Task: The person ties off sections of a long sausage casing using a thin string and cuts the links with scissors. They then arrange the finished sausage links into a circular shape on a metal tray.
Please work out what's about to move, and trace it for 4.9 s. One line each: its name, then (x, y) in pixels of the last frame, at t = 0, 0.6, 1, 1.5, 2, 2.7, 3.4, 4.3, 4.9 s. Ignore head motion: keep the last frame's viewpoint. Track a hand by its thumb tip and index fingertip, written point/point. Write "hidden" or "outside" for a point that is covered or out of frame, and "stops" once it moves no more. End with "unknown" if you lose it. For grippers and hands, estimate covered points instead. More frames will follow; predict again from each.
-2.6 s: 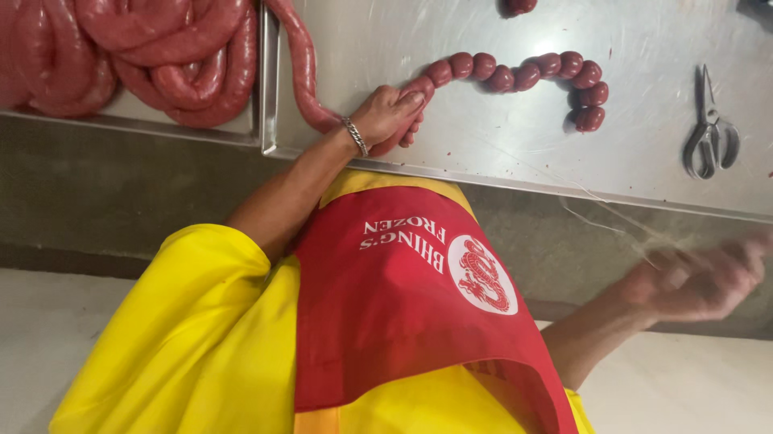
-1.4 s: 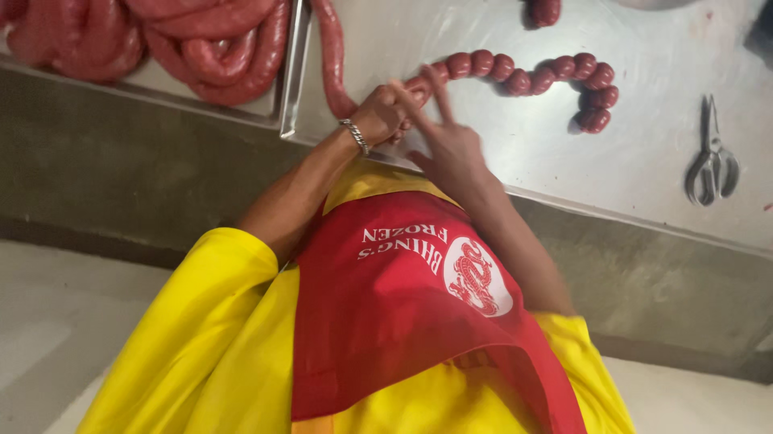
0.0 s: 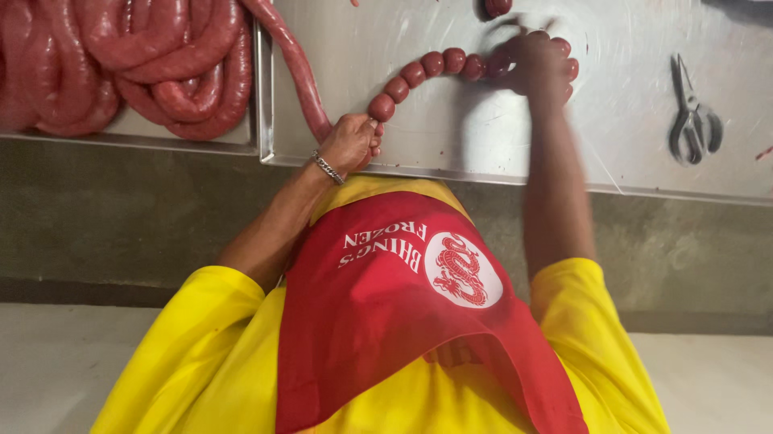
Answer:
long red sausage casing: (312, 106) (320, 99) (299, 96) (315, 96) (318, 101) (297, 104) (264, 64) (254, 83) (263, 85)
chain of tied sausage links: (476, 68) (481, 73) (465, 65) (477, 59) (475, 62) (460, 75) (431, 48) (435, 59) (420, 66)
scissors: (692, 113) (692, 113) (692, 113) (692, 113) (692, 113) (692, 113) (692, 113) (398, 149) (346, 139)
thin white string: (598, 159) (602, 203) (605, 228) (516, 147) (531, 193) (555, 266) (406, 135) hidden hidden
left hand: (377, 119)/(381, 135) (374, 112)/(376, 123) (358, 95)/(360, 110) (396, 123)/(390, 145) (405, 99)/(407, 123) (367, 97)/(368, 109) (346, 106)/(356, 103) (306, 103)/(321, 103) (308, 114)/(323, 115)
right hand: (489, 65)/(491, 14) (553, 206)/(540, 194) (532, 240)/(530, 246) (526, 82)/(548, 28) (437, 178)/(417, 130) (593, 305)/(583, 303) (663, 154)/(694, 133) (436, 180)/(417, 170) (361, 166)/(384, 160)

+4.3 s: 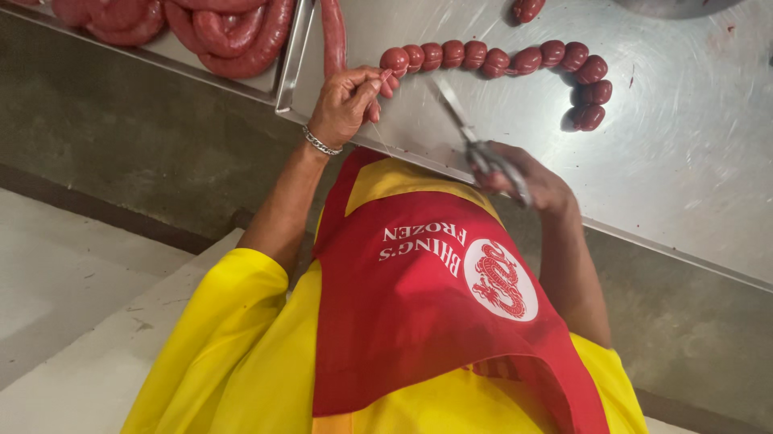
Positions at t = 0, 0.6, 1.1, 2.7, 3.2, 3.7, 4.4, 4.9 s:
long red sausage casing: (335, 48) (342, 52) (338, 76) (395, 59) (406, 62) (426, 61) (403, 64) (430, 76)
chain of tied sausage links: (522, 61) (503, 66) (503, 55) hidden outside outside stops
scissors: (473, 142) (414, 121) (650, 48) hidden hidden hidden (733, 22) (733, 22)
thin white string: hidden hidden hidden hidden hidden hidden (564, 209) (547, 166)
left hand: (380, 79)/(394, 83) (378, 90)/(391, 95) (397, 126)/(396, 132) (461, 119)/(462, 128) (464, 131)/(464, 140) (502, 131)/(501, 140) (484, 108)/(485, 120) (531, 145)/(528, 150)
right hand: (499, 183)/(475, 170) (420, 153)/(440, 154) (630, 73)/(652, 73) unknown

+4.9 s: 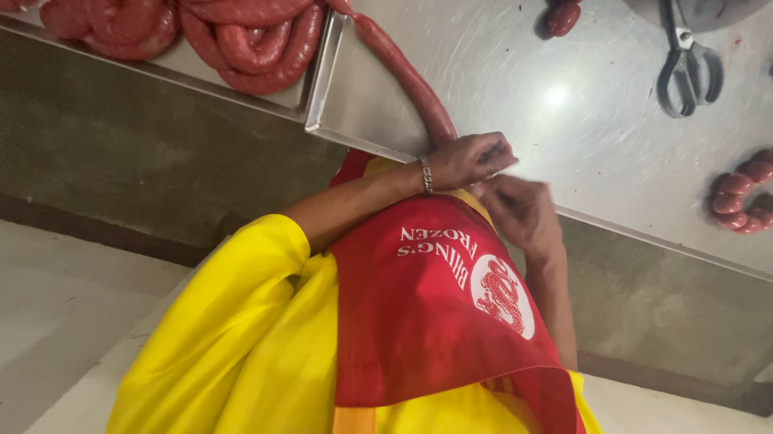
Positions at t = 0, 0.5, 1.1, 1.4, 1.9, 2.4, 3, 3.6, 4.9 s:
long red sausage casing: (413, 87) (421, 90) (419, 85) (409, 94) (418, 94) (418, 91) (438, 107) (375, 61) (457, 127)
thin white string: (522, 179) (507, 137) (526, 189) (515, 155) (512, 175) (535, 196) (560, 220) hidden hidden
left hand: (510, 160)/(507, 164) (497, 156)/(510, 142) (498, 140)/(499, 153) (512, 173)/(510, 163) (504, 174)/(521, 152) (500, 149)/(498, 161) (415, 51)/(432, 2) (357, 60)/(332, 19) (384, 132)/(383, 103)
right hand: (482, 194)/(485, 201) (526, 140)/(527, 139) (566, 205)/(564, 220) (522, 155)/(518, 158) (527, 164)/(522, 163) (523, 231)/(523, 227) (628, 253)/(641, 257) (369, 98)/(390, 2) (481, 169)/(509, 137)

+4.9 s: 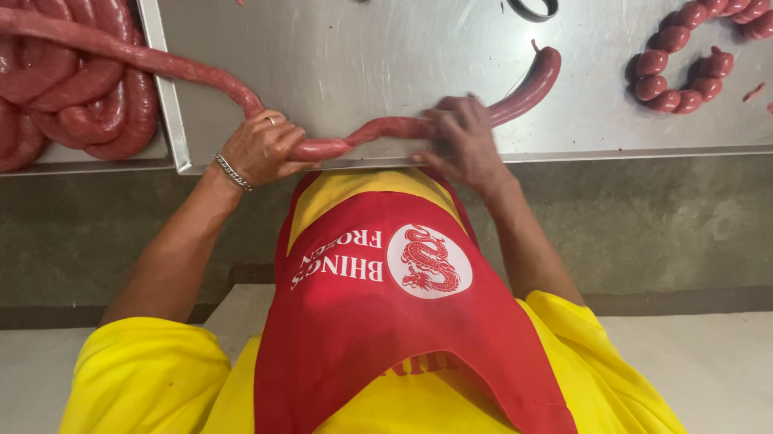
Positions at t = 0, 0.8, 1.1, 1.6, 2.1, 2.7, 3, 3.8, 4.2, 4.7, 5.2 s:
long red sausage casing: (374, 129) (352, 117) (319, 126) (372, 121) (408, 128) (398, 104) (394, 124) (350, 141) (351, 145) (363, 138) (393, 144)
left hand: (311, 165)/(295, 140) (235, 134)/(199, 126) (262, 156)/(216, 136) (260, 146)/(237, 144) (266, 130)/(229, 127) (293, 98)/(300, 54) (375, 138)/(368, 107) (357, 148)/(343, 140) (331, 160)/(298, 143) (289, 159)/(250, 149) (304, 153)/(271, 149)
right hand: (412, 161)/(422, 118) (411, 124)/(407, 107) (331, 170)/(313, 96) (251, 150)/(268, 130) (306, 134)/(320, 130) (448, 128)/(472, 98) (485, 156)/(509, 119) (350, 140)/(361, 133) (389, 142)/(399, 142) (437, 136)/(448, 131) (479, 148)/(496, 133)

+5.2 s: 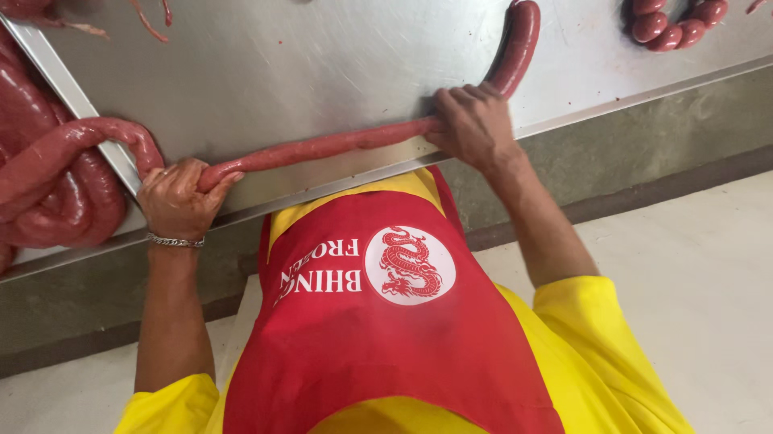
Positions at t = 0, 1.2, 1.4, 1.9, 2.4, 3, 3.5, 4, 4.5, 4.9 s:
long red sausage casing: (332, 145) (231, 162) (239, 157) (235, 164) (235, 168) (343, 146) (341, 170) (319, 161) (267, 181) (233, 179)
thin white string: hidden hidden hidden hidden hidden hidden hidden hidden (556, 154) (517, 172)
left hand: (241, 175)/(204, 180) (334, 155)/(296, 127) (336, 157)/(302, 130) (333, 156)/(298, 130) (326, 157)/(299, 131) (332, 153)/(302, 141) (292, 202)/(267, 197) (239, 193)/(214, 194) (265, 197)/(242, 172) (376, 131)/(365, 111)

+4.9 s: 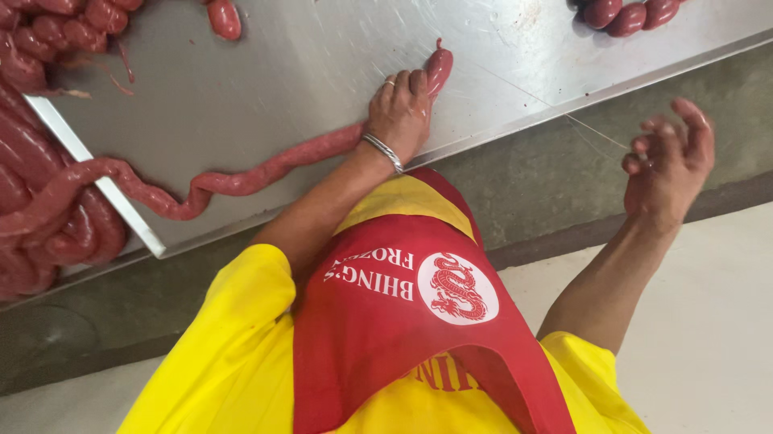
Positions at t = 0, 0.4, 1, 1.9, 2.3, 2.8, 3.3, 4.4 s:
long red sausage casing: (296, 157) (257, 177) (244, 174) (248, 179) (264, 175) (263, 178) (245, 177) (242, 180)
thin white string: (592, 130) (566, 152) (530, 182) (527, 158) (525, 144) (586, 174) (624, 166) (619, 173)
left hand: (433, 100)/(421, 81) (435, 84)/(445, 84) (431, 76)/(434, 101) (406, 81)/(407, 103) (438, 108)/(438, 122) (429, 87)/(431, 117) (383, 81)/(414, 102) (376, 78)/(392, 101)
right hand: (654, 125)/(670, 102) (470, 76)/(457, 14) (528, 215)/(525, 210) (421, 138)/(409, 83) (548, 162)/(541, 156) (678, 203)/(654, 203) (588, 203)/(580, 211) (527, 217)/(516, 229)

